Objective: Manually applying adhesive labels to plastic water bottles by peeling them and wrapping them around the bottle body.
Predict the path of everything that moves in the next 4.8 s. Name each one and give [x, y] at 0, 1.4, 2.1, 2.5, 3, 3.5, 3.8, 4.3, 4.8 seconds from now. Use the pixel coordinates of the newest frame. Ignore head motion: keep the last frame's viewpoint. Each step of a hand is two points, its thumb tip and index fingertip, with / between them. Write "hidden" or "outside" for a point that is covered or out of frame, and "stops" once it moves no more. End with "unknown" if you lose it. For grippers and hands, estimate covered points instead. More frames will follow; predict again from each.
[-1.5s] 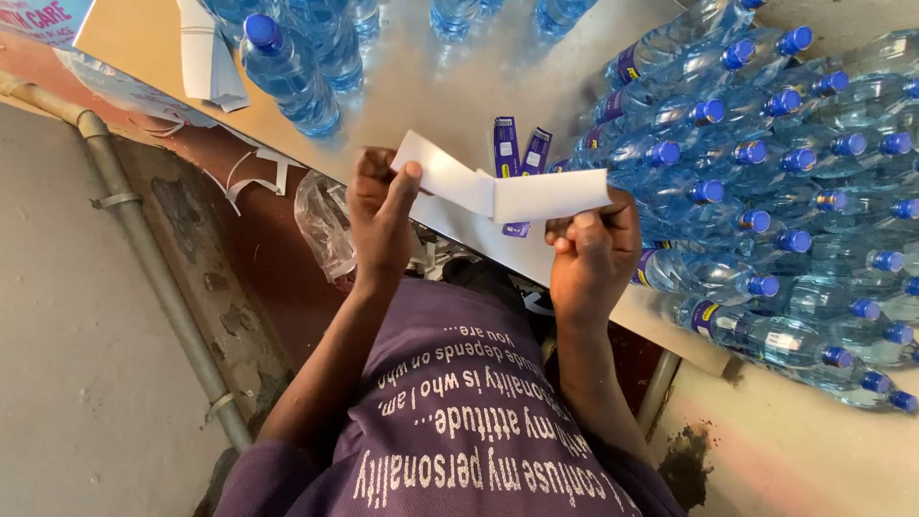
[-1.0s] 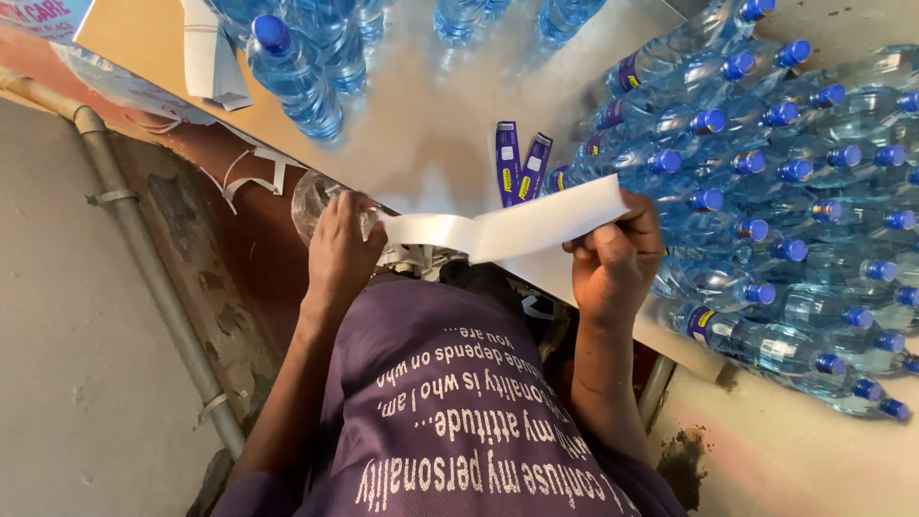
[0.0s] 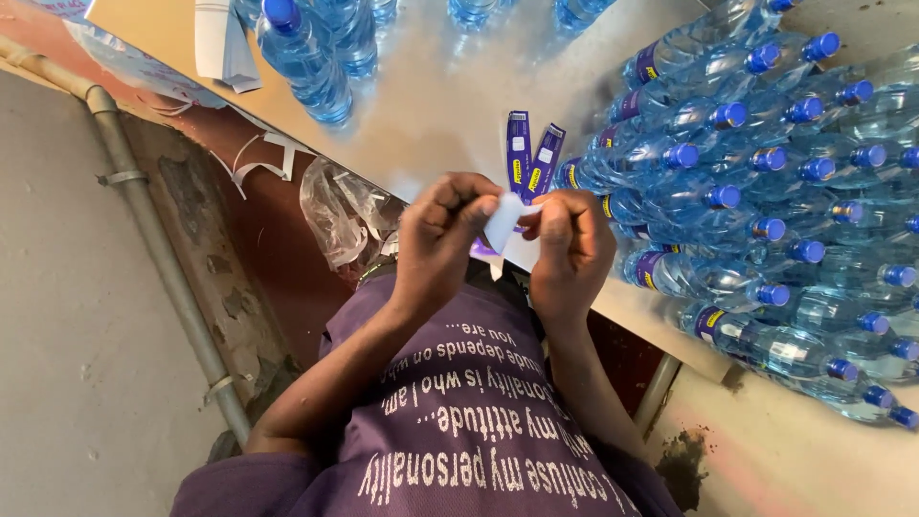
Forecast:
purple adhesive label: [495, 241] [327, 169] [469, 224] [464, 199] [444, 216] [445, 210] [446, 207] [443, 208] [428, 210]
clear water bottle with blue cap: [306, 65] [306, 65] [312, 62] [448, 155] [463, 164] [464, 165] [464, 164] [462, 167] [447, 166]
left hand: [494, 200]/[496, 197] [387, 197]/[379, 188] [353, 77]/[273, 65] [451, 194]/[427, 159] [428, 201]/[429, 202] [432, 195]/[428, 199] [429, 195]/[427, 198] [428, 195]/[427, 199] [408, 200]/[411, 213]
right hand: [555, 198]/[535, 206] [459, 233]/[441, 218] [540, 226]/[538, 220] [516, 206]/[526, 204] [491, 228]/[488, 235] [490, 218]/[482, 226] [492, 215]/[483, 224] [485, 214]/[479, 223] [462, 195]/[455, 208]

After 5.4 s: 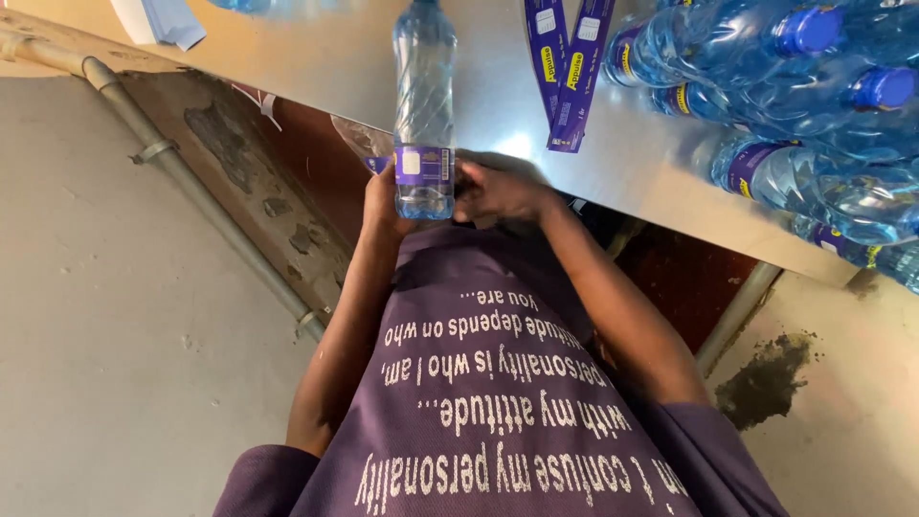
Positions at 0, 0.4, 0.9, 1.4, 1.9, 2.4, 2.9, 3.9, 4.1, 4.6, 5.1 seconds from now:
purple adhesive label: [419, 164] [421, 161] [476, 226] [520, 244] [608, 214] [690, 187] stops
clear water bottle with blue cap: [425, 108] [432, 112] [506, 171] [612, 230] [790, 218] [767, 227] stops
purple adhesive label: [579, 69] [579, 69] [579, 69] [579, 69] [579, 69] [570, 65] [525, 138] [461, 305] [457, 311] [438, 308] [447, 252]
left hand: [392, 156]/[410, 165] [398, 149]/[391, 159] [422, 183]/[417, 159] [533, 288]/[553, 205] [697, 216]/[741, 156] [618, 159]/[621, 104] [499, 66]/[513, 63] [488, 190]/[499, 175] [492, 203]/[499, 191] [475, 174]/[486, 169] [500, 213]/[490, 165]
right hand: [441, 226]/[439, 177] [426, 82]/[439, 79] [537, 140]/[472, 94] [526, 236]/[575, 143] [693, 230]/[743, 229] [584, 140]/[588, 136] [544, 187]/[532, 178] [579, 191]/[577, 184] [577, 202]/[585, 182] [556, 208]/[565, 198] [521, 175]/[528, 179]

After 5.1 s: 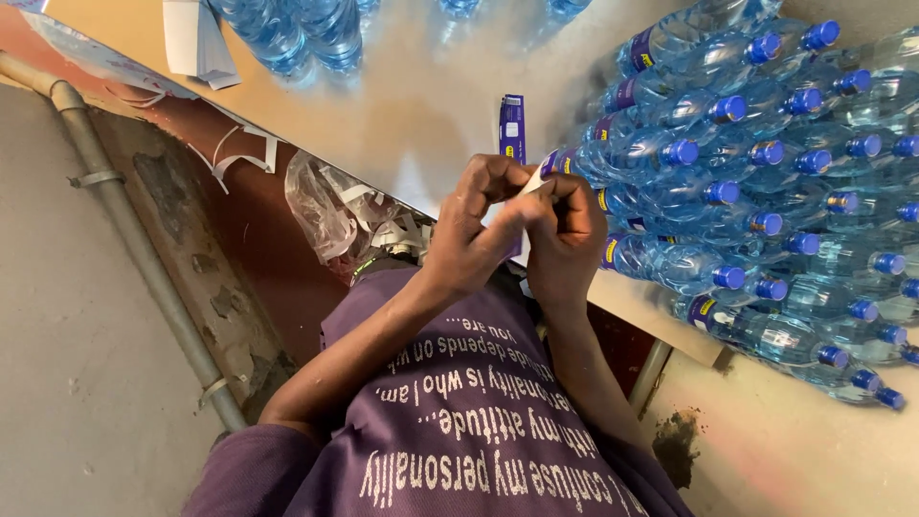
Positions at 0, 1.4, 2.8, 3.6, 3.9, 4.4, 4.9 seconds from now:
purple adhesive label: [528, 194] [526, 249] [529, 259] [552, 258] [520, 263] [470, 214] [529, 225]
left hand: [531, 204]/[520, 178] [530, 222]/[525, 188] [530, 229]/[533, 224] [533, 267]/[508, 175] [526, 237]/[514, 229] [517, 229]/[521, 227] [454, 191]/[462, 185]
right hand: [536, 191]/[536, 199] [556, 237]/[550, 237] [547, 238]/[545, 233] [537, 237]/[537, 234] [510, 237]/[539, 209] [511, 240]/[530, 208] [572, 191]/[571, 201]

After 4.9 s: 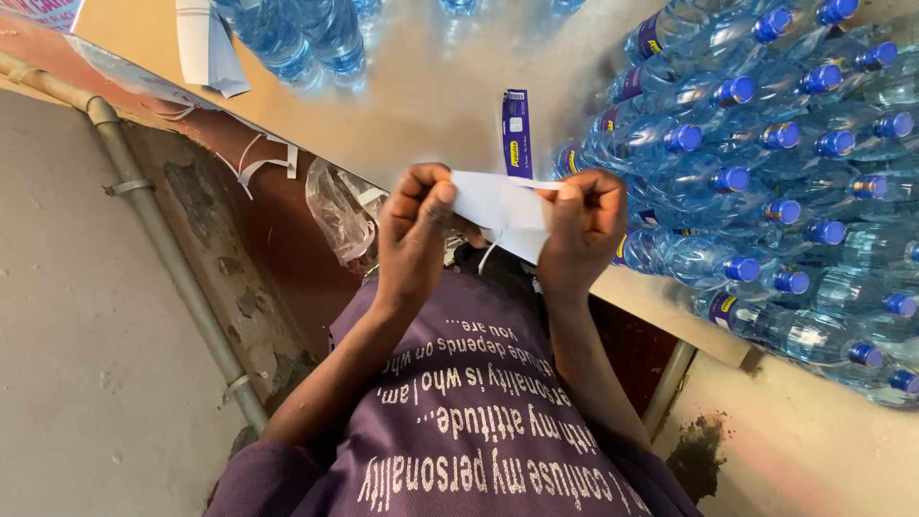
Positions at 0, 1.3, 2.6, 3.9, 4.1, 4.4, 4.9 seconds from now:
purple adhesive label: [514, 218] [485, 163] [517, 158] [471, 161] [509, 212] [486, 219] [449, 167]
clear water bottle with blue cap: [335, 34] [335, 34] [335, 34] [335, 34] [335, 34] outside [441, 147]
white backing paper strip: [478, 194] [457, 177] [418, 151] hidden hidden hidden hidden
left hand: [444, 187]/[453, 181] [420, 168]/[436, 167] [351, 154]/[368, 145] [462, 185]/[448, 137] [372, 41]/[293, 10] [371, 5]/outside [464, 173]/[428, 162]
right hand: [565, 184]/[565, 194] [470, 220]/[488, 204] [586, 195]/[587, 200] [519, 185]/[518, 169] [556, 191]/[556, 188] [547, 205]/[552, 201] [503, 158]/[502, 157]

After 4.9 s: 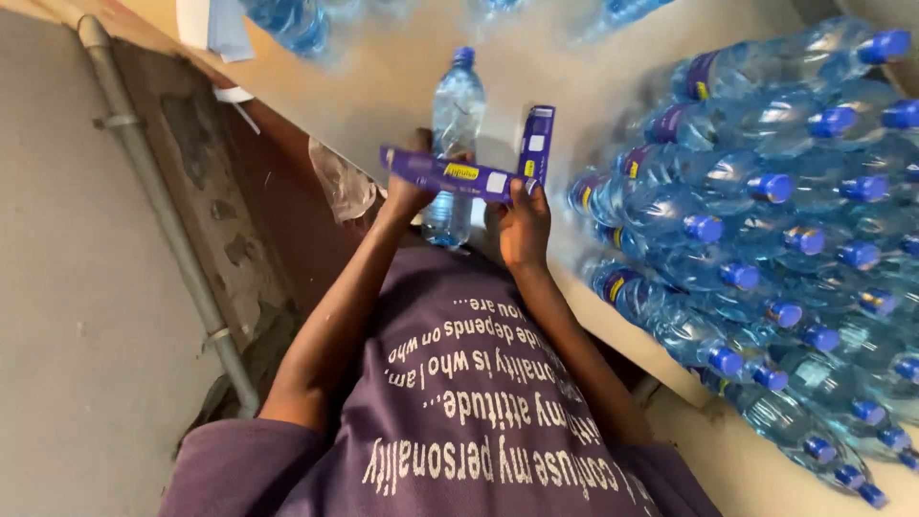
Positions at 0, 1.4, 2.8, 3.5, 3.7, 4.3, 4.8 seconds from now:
purple adhesive label: [458, 175] [438, 199] [417, 206] [459, 275] [481, 301] [546, 274] [586, 257]
clear water bottle with blue cap: [454, 146] [455, 145] [432, 155] [537, 205] [528, 252] [633, 281] [644, 278]
purple adhesive label: [536, 148] [536, 148] [536, 148] [536, 148] [536, 148] [536, 148] [535, 178]
left hand: [473, 178]/[438, 156] [424, 174]/[418, 192] [399, 195]/[398, 206] [470, 278]/[461, 219] [500, 336]/[505, 241] [622, 303]/[659, 264] [460, 225]/[451, 194]
right hand: [516, 177]/[516, 174] [488, 192]/[484, 211] [411, 146]/[422, 135] [496, 238]/[548, 189] [485, 295]/[557, 238] [528, 314]/[538, 307] [539, 214]/[539, 218]

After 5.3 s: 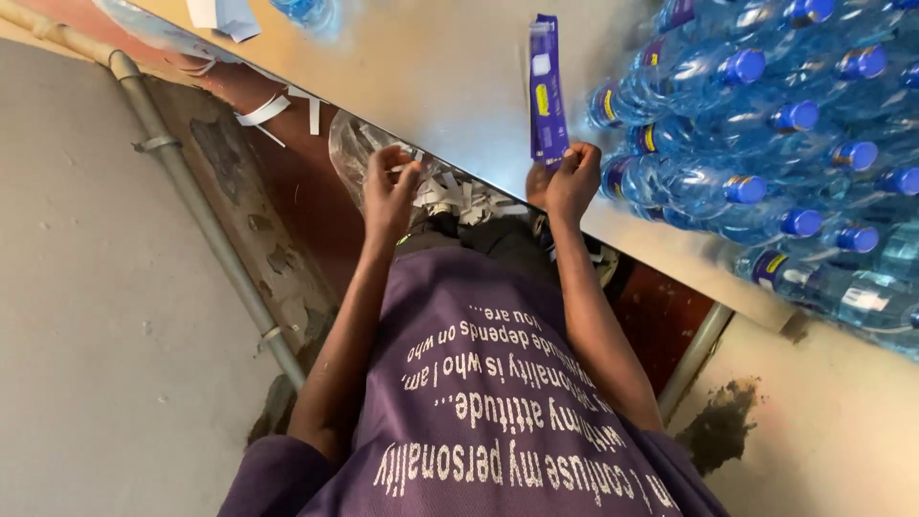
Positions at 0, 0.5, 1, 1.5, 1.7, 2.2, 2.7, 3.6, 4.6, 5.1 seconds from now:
purple adhesive label: [549, 95] [568, 114] [664, 271] [499, 87] outside outside [756, 154] [755, 202] outside [784, 17]
left hand: [418, 161]/[398, 145] [527, 94]/[543, 108] [626, 186]/[610, 162] [521, 38]/[521, 39] outside [569, 29]/[558, 26] [527, 93]/[511, 29] [628, 151]/[625, 135] [601, 129]/[620, 111] [612, 126]/[621, 128]
right hand: [571, 151]/[571, 147] [557, 173]/[548, 169] [679, 197]/[658, 182] [571, 103]/[566, 104] [526, 44]/[522, 62] [584, 65]/[565, 86] [667, 201]/[671, 194] [697, 194]/[651, 178] [632, 120]/[620, 123] [614, 144]/[599, 147]

